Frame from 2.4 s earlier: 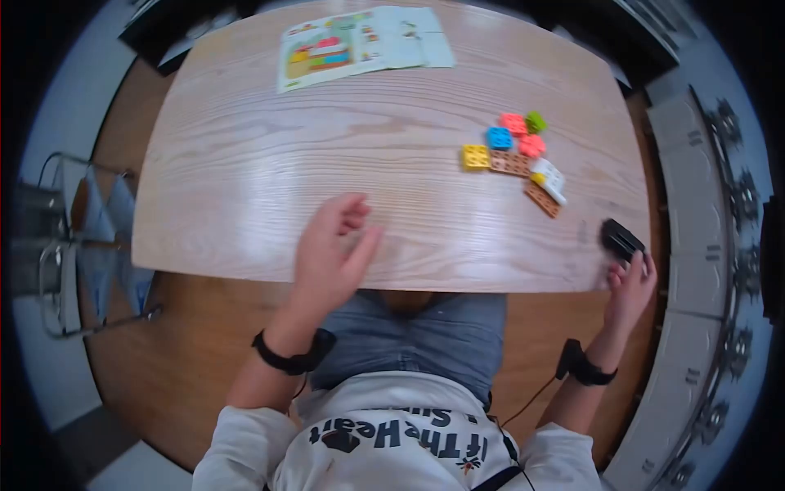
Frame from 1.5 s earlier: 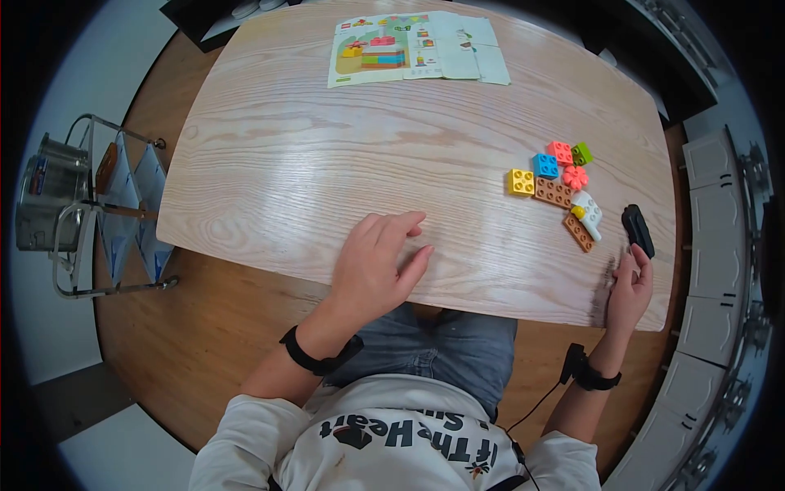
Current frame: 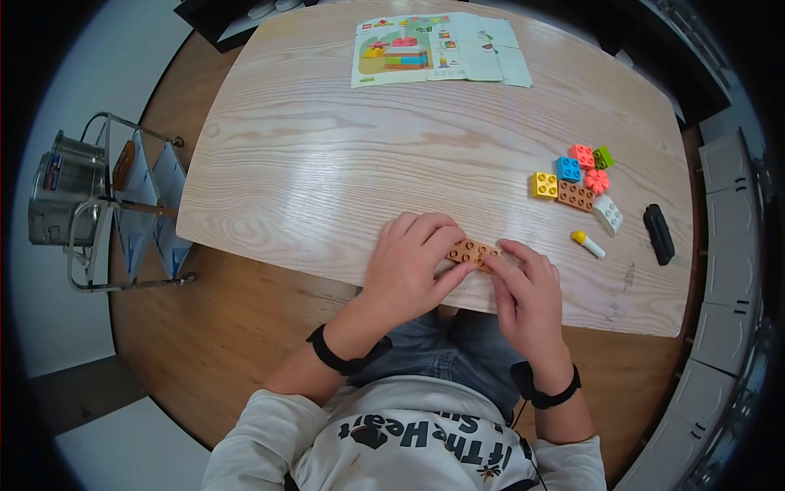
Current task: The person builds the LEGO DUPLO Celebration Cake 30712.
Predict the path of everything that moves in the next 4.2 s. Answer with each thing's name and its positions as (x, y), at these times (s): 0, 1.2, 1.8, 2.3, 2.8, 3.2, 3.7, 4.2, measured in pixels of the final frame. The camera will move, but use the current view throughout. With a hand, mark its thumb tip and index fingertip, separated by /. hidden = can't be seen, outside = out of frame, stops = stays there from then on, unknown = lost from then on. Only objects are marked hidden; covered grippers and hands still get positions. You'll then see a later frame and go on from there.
lime green 2x2 DUPLO brick: (602, 157) (602, 157) (601, 160) (619, 155) (492, 230) (476, 239) (450, 219) (452, 216)
blue 2x2 DUPLO brick: (568, 169) (568, 169) (568, 169) (568, 169) (568, 169) (568, 169) (568, 169) (562, 149)
left hand: (467, 267)/(462, 237) (430, 214)/(434, 183) (586, 171)/(577, 140) (512, 199)/(520, 151) (486, 259)/(498, 207) (469, 260)/(474, 225) (442, 234)/(443, 205) (448, 236)/(445, 199)
right hand: (500, 282)/(488, 257) (596, 280)/(598, 257) (602, 172)/(594, 143) (621, 163)/(616, 141) (499, 235)/(487, 221) (479, 256)/(477, 221) (602, 150)/(605, 129) (571, 160)/(565, 135)

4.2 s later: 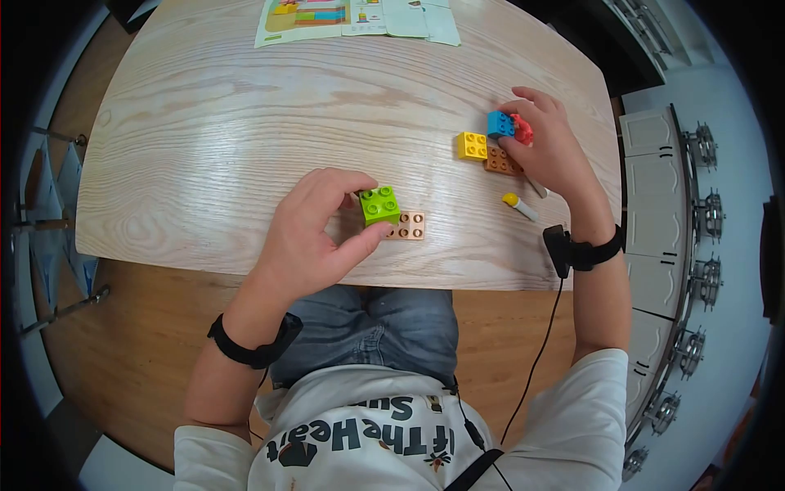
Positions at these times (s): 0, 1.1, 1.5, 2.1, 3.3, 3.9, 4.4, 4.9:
lime green 2x2 DUPLO brick: (379, 205) (384, 210) (384, 210) (392, 222) (358, 189) (324, 183) (374, 213) (389, 221)
blue 2x2 DUPLO brick: (500, 124) (473, 222) (465, 221) (459, 222) (463, 229) (466, 225) (462, 219) (422, 223)
left hand: (374, 228)/(371, 186) (379, 232)/(376, 189) (373, 231)/(374, 190) (376, 238)/(386, 201) (353, 209)/(346, 160) (345, 201)/(311, 162) (374, 235)/(384, 195) (386, 247)/(397, 213)
right hand: (509, 136)/(504, 110) (474, 248)/(478, 206) (463, 246)/(474, 200) (459, 248)/(469, 212) (464, 246)/(475, 219) (464, 243)/(476, 217) (456, 245)/(469, 210) (422, 244)/(428, 212)

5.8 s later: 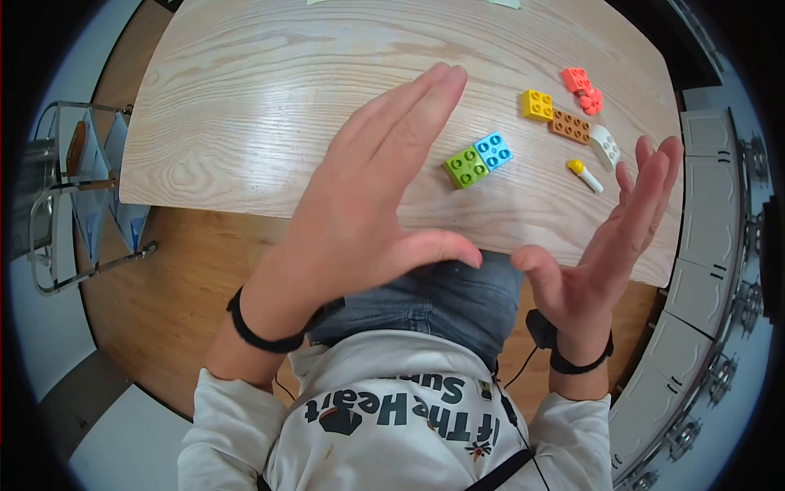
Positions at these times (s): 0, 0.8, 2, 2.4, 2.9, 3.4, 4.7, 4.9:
brown 2x4 DUPLO plate: (569, 126) (569, 126) (586, 127) (462, 189) (471, 189) (477, 173) (474, 182) (474, 181)
lime green 2x2 DUPLO brick: (465, 167) (465, 179) (448, 187) (450, 189) (452, 191) stops
blue 2x2 DUPLO brick: (493, 152) (488, 169) (479, 190) (482, 195) (486, 200) (490, 205) stops
left hand: (468, 233)/(472, 89) (461, 195)/(472, 151) (465, 211)/(471, 151) (454, 209)/(474, 144) (450, 210)/(468, 153) (462, 208)/(461, 147) (443, 212)/(460, 163) (447, 212)/(463, 162)
right hand: (505, 231)/(635, 143) (478, 219)/(486, 156) (585, 149)/(586, 107) (477, 213)/(458, 167) (469, 218)/(494, 153) (486, 215)/(499, 153) (476, 219)/(494, 168) (476, 215)/(494, 166)

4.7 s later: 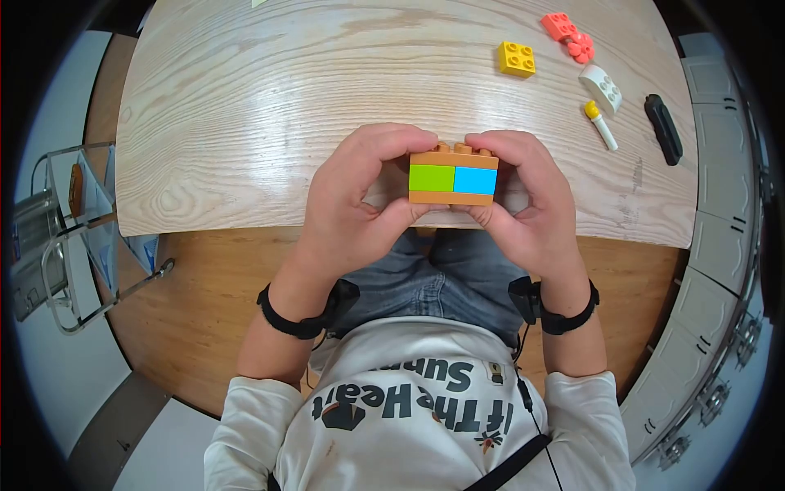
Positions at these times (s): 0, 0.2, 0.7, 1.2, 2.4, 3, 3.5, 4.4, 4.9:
brown 2x4 DUPLO plate: (451, 198) (451, 196) (478, 176) (460, 174) hidden hidden hidden hidden hidden
brown 2x4 DUPLO plate: (454, 157) (454, 156) (460, 142) (460, 137) (433, 141) (443, 134) stops
lime green 2x2 DUPLO brick: (432, 178) (432, 177) (454, 166) (443, 155) hidden hidden hidden hidden hidden
blue 2x2 DUPLO brick: (475, 180) (474, 179) (489, 152) (481, 161) hidden hidden hidden hidden hidden
white toy candle with yellow flame: (601, 125) (601, 125) (601, 125) (601, 125) (601, 125) (601, 125) (598, 139) (654, 149) (636, 159)
left hand: (424, 196)/(428, 141) (427, 195)/(430, 139) (440, 200)/(438, 125) (445, 189)/(453, 135) (424, 181)/(421, 121) (414, 159)/(412, 131) (416, 161)/(413, 127) (417, 160)/(414, 128) (422, 161)/(413, 117)
right hand: (461, 199)/(470, 139) (461, 194)/(469, 137) (509, 181)/(481, 126) (474, 185)/(473, 144) (484, 178)/(468, 140) (484, 169)/(474, 135) (596, 151)/(598, 116) (648, 146)/(656, 135) (634, 167)/(652, 144)

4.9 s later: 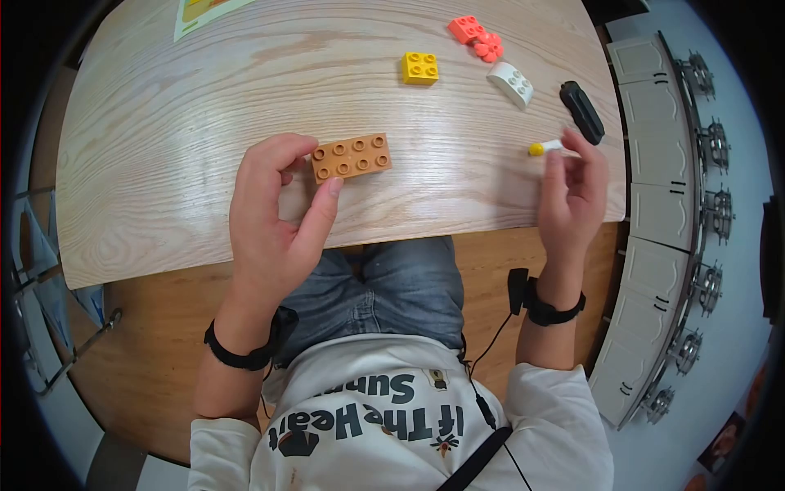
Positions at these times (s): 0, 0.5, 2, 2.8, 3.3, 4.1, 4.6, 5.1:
brown 2x4 DUPLO plate: (351, 157) (352, 156) (361, 154) (362, 154) stops
white curved DUPLO brick: (512, 85) (512, 85) (512, 85) (512, 85) (512, 85) (512, 85) (512, 85) (498, 117)
white toy candle with yellow flame: (549, 147) (501, 181) (580, 145) (587, 149) stops
left hand: (327, 185)/(311, 144) (329, 184)/(317, 143) (337, 184)/(326, 143) (337, 186)/(325, 146) (338, 186)/(327, 145) stops
right hand: (549, 155)/(566, 130) (552, 185)/(540, 137) (563, 166)/(577, 139) (511, 187)/(490, 167) (506, 186)/(488, 162) (503, 188)/(488, 159) (526, 133)/(536, 105) (504, 145)/(512, 118)

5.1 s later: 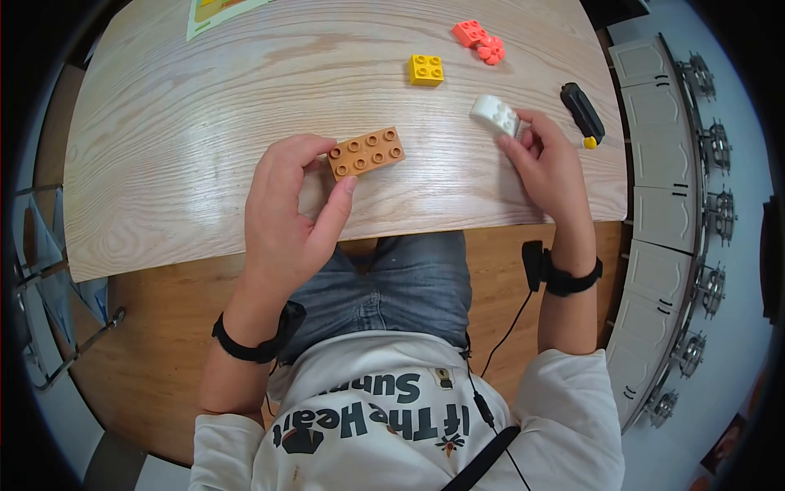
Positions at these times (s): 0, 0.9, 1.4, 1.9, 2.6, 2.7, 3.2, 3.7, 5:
brown 2x4 DUPLO plate: (365, 152) (368, 156) (371, 159) (355, 177) hidden hidden hidden hidden hidden
white curved DUPLO brick: (494, 117) (481, 143) (443, 129) (383, 150) (368, 157) (367, 157) (368, 157) (368, 157) (369, 167)
left hand: (343, 183)/(332, 144) (339, 187)/(326, 140) (345, 188)/(337, 134) (363, 197)/(343, 132) (355, 190)/(339, 136) (354, 189)/(339, 135) (357, 203)/(321, 114) (392, 251)/(359, 135) (354, 196)/(362, 139)
right hand: (500, 143)/(508, 117) (514, 137)/(460, 122) (435, 159)/(438, 103) (392, 180)/(405, 127) (391, 185)/(389, 136) (389, 186)/(386, 135) (383, 196)/(409, 112) (372, 211)/(375, 129) (389, 192)/(376, 151)

